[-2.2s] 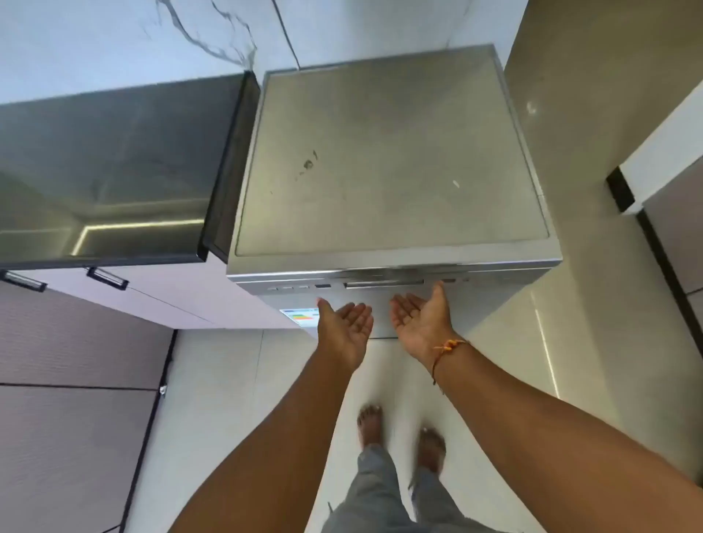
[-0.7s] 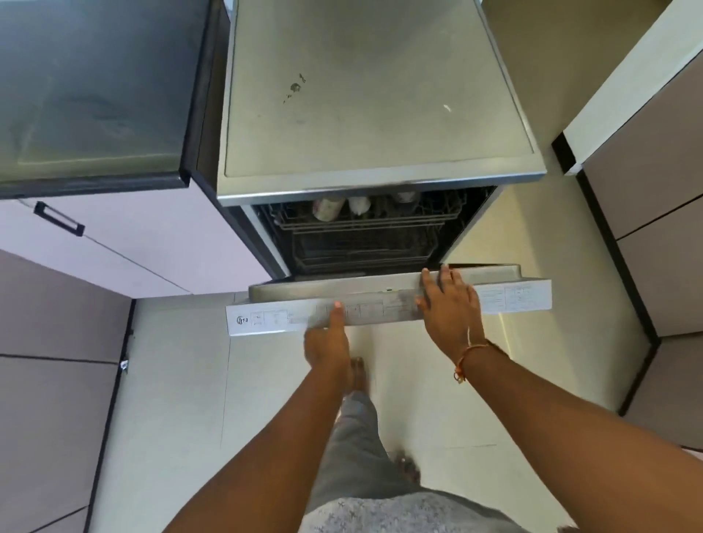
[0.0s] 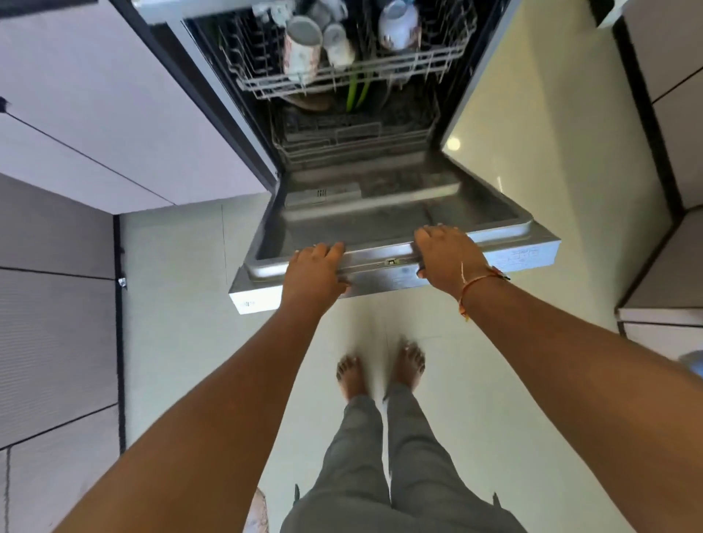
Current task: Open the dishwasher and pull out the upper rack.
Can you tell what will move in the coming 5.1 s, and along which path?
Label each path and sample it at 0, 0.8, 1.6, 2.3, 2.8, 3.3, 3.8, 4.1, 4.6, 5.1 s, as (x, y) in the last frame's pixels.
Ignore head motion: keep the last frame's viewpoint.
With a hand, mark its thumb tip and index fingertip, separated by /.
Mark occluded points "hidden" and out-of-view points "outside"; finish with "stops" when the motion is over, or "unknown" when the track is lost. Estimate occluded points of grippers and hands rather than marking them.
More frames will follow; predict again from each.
stainless steel dishwasher door: (384, 225) (379, 264) stops
upper wire dishwasher rack: (349, 38) (349, 38) (349, 38) (349, 38) (343, 29) (347, 47) (361, 87) (364, 96) (367, 110) (369, 118)
left hand: (352, 283)/(341, 244) (369, 356)/(359, 330) (356, 271)/(337, 267) (319, 108)/(328, 120) (312, 62)/(315, 75) (317, 108)/(322, 113) (335, 172)/(337, 172) (336, 186)/(339, 189) (338, 205)/(345, 208) (335, 220)/(344, 222)
right hand: (417, 272)/(421, 245) (400, 355)/(411, 322) (381, 261)/(395, 251) (392, 101)/(380, 116) (381, 45)/(375, 56) (390, 98)/(384, 99) (402, 158)/(398, 160) (406, 175)/(403, 175) (411, 193)/(406, 193) (410, 211)/(404, 209)

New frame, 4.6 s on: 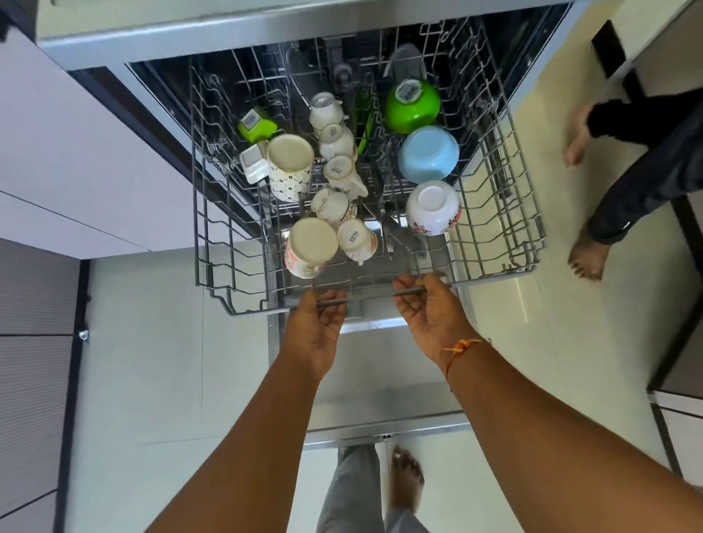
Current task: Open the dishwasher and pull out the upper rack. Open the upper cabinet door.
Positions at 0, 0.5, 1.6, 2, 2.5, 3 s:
upper wire dishwasher rack: (362, 181) (362, 189) (360, 165) stops
left hand: (323, 290)/(332, 295) (318, 309)/(330, 310) (327, 383)/(294, 349) outside unknown
right hand: (415, 278)/(409, 276) (414, 301)/(406, 299) (394, 360)/(433, 334) outside/(32, 343) unknown

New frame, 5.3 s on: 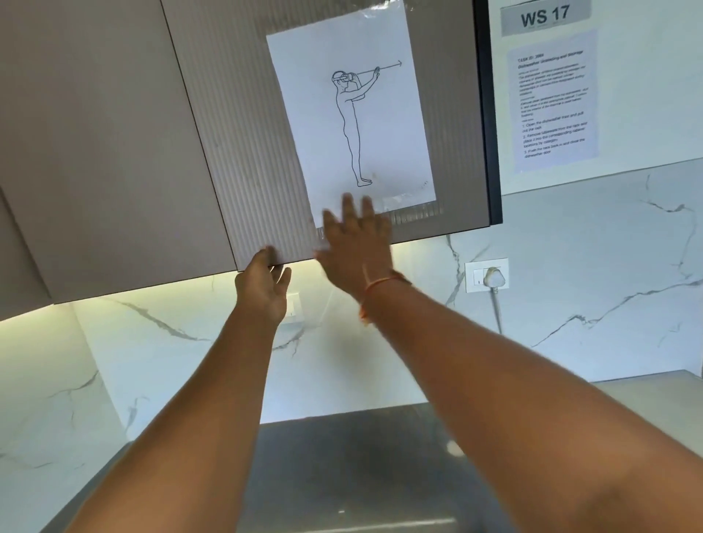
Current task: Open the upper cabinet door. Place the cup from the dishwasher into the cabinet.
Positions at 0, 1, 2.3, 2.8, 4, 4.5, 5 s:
brown cabinet door with paper drawing: (335, 121) (342, 72) outside (591, 64) stops
left hand: (275, 248)/(276, 248) (225, 314)/(251, 306) outside outside outside outside outside
right hand: (308, 252)/(317, 212) (270, 290)/(306, 204) outside outside outside outside outside

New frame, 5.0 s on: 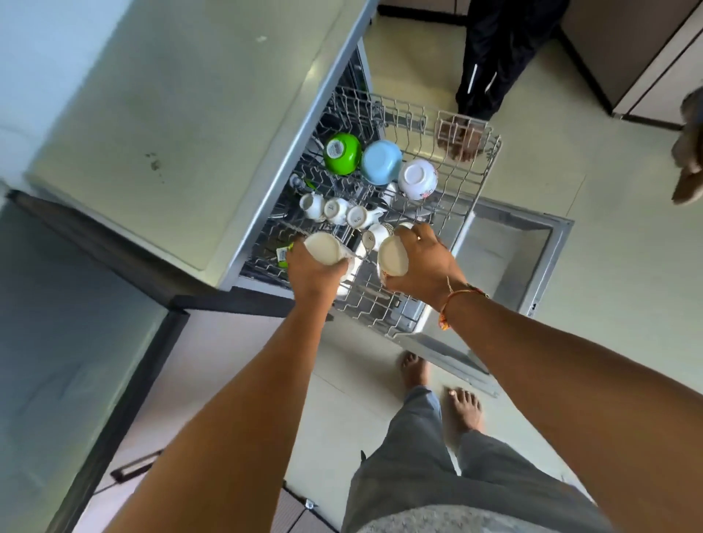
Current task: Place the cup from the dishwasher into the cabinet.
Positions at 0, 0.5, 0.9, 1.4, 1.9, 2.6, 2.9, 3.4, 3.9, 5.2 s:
white mug with black diamond pattern: (326, 253) (158, 404) hidden hidden hidden hidden hidden hidden hidden hidden
white mug with red flowers: (394, 258) (299, 372) hidden hidden hidden hidden hidden hidden hidden hidden
left hand: (353, 258)/(313, 245) (257, 335)/(150, 305) outside unknown
right hand: (385, 284)/(396, 232) (317, 313)/(324, 214) outside unknown

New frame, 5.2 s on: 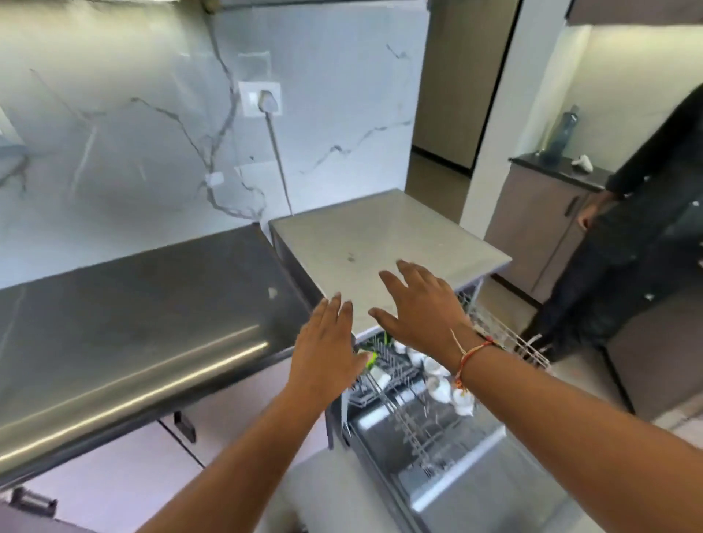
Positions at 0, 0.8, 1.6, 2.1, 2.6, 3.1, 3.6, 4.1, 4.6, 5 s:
small white teacup with dark motif: hidden (467, 387) (442, 384) (445, 378) (444, 352) (213, 228) outside outside outside outside
small white teacup with red motif: (462, 401) (462, 401) (460, 398) (475, 393) (486, 354) (310, 201) outside outside outside outside
left hand: (375, 347)/(347, 294) (447, 413)/(434, 379) (450, 392)/(432, 384) (453, 385)/(432, 377) (453, 362)/(430, 347) (254, 243)/(199, 212) outside outside outside outside
right hand: (372, 311)/(385, 273) (482, 416)/(495, 401) (465, 406)/(462, 387) (469, 403)/(480, 382) (470, 366)/(486, 334) (290, 220)/(308, 176) outside outside outside outside

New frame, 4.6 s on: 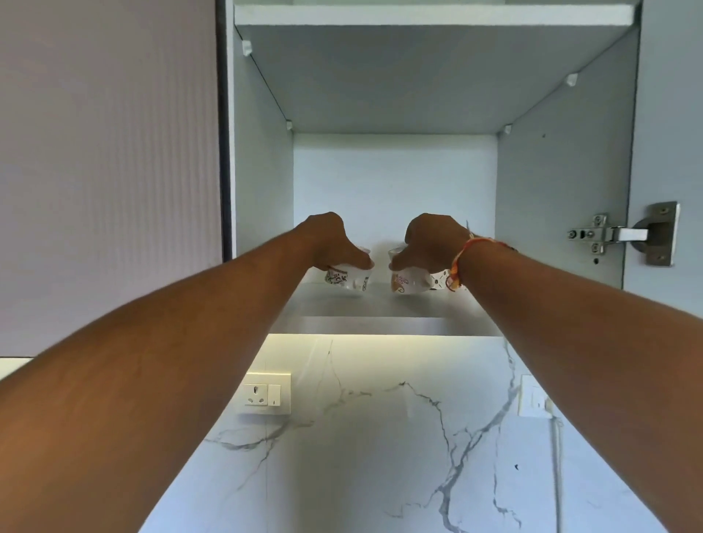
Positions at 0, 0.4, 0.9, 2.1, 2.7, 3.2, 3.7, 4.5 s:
small white teacup with dark motif: (347, 271) (352, 274) (360, 273) (359, 322) hidden hidden hidden hidden
small white teacup with red motif: (409, 273) (399, 273) (393, 275) (396, 324) hidden hidden hidden hidden
left hand: (374, 263)/(342, 256) (370, 269)/(344, 263) (372, 265)/(349, 262) outside/(499, 513) unknown
right hand: (389, 264)/(415, 257) (379, 267)/(405, 256) (379, 269)/(397, 251) outside/(581, 493) unknown

